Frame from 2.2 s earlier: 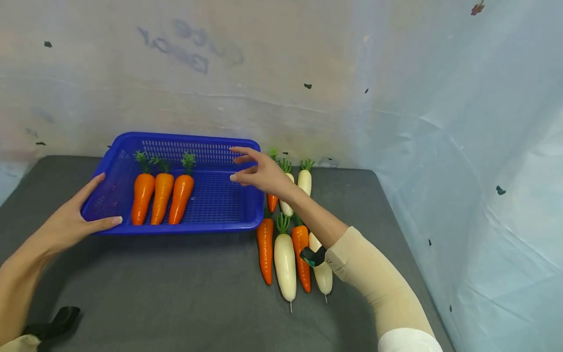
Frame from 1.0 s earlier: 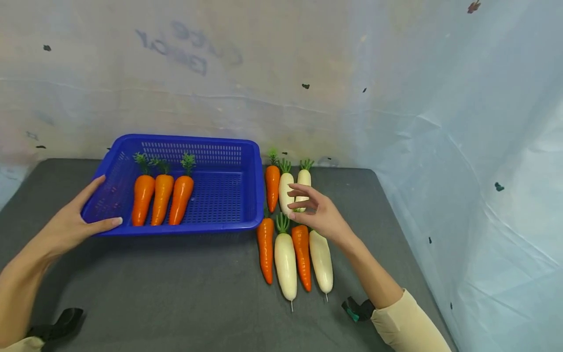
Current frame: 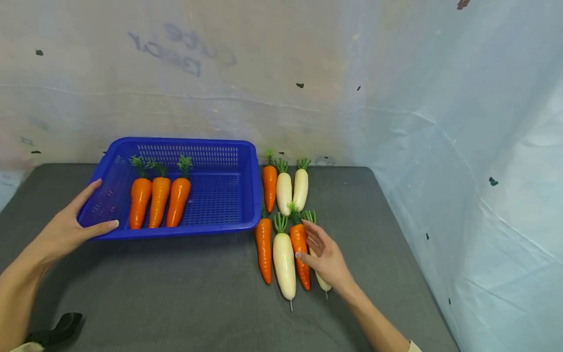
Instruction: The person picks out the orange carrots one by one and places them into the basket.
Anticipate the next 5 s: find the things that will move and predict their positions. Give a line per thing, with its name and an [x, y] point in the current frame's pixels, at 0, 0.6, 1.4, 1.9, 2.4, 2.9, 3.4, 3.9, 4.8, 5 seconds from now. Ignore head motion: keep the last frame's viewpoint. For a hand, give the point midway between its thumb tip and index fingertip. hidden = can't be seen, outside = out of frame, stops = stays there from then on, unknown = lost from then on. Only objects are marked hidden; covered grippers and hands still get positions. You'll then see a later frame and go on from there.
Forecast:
orange carrot: [301, 253] [301, 253] [300, 253] [301, 249] [299, 236] [285, 218] [265, 198] [237, 184] [207, 186] [202, 188]
large white radish: [321, 266] [330, 252] [340, 252] [326, 262] stops
right hand: [296, 238] [295, 239] [294, 237] [295, 232] [294, 217] [278, 200] [256, 179] [226, 166] [195, 172] [191, 175]

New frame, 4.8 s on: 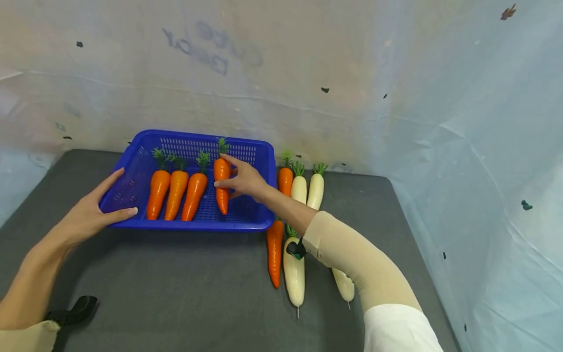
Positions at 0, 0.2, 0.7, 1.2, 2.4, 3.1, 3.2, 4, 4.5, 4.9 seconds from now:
orange carrot: [223, 184] [218, 185] [212, 191] stops
small white radish: [299, 194] [299, 194] [299, 194] [299, 194] [299, 194] [299, 194] [299, 194] [303, 193] [305, 193] [316, 196]
small white radish: [316, 193] [316, 193] [316, 193] [316, 193] [316, 193] [316, 193] [316, 193] [316, 193] [318, 193] [329, 198]
right hand: [213, 169] [208, 172] [202, 178] [203, 181] [231, 156] [270, 152] [273, 153] [275, 172] [276, 176] [278, 177]

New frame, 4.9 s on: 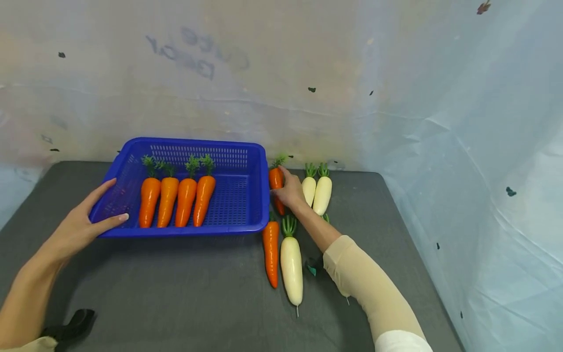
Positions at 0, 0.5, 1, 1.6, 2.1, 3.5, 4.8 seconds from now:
orange carrot: [277, 189] [275, 191] [278, 187] [283, 179] [276, 173] [229, 185] [220, 195]
right hand: [271, 178] [268, 178] [269, 174] [273, 165] [267, 157] [219, 172] [210, 184]

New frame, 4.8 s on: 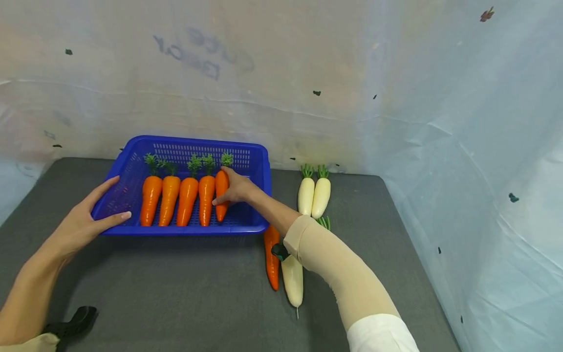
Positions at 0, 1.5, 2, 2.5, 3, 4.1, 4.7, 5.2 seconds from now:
orange carrot: [272, 254] [272, 254] [272, 254] [272, 254] [272, 254] [272, 252] [274, 246] [277, 241]
large white radish: [293, 273] [293, 273] [293, 273] [293, 273] [293, 273] [319, 264] [311, 270] [311, 270]
right hand: [212, 184] [240, 175] [255, 186] [268, 206] [268, 224] [267, 237] [268, 233] [272, 226]

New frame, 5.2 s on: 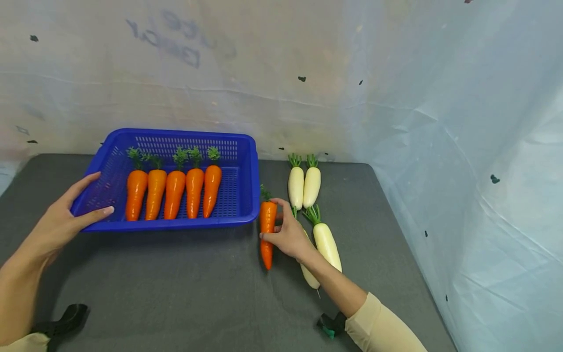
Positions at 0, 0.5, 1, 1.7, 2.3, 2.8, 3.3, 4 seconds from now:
orange carrot: [267, 233] [276, 217] [273, 193] [244, 179] [227, 175] [221, 177] [221, 183] [227, 190]
right hand: [262, 218] [270, 200] [267, 176] [234, 163] [217, 162] [212, 167] stops

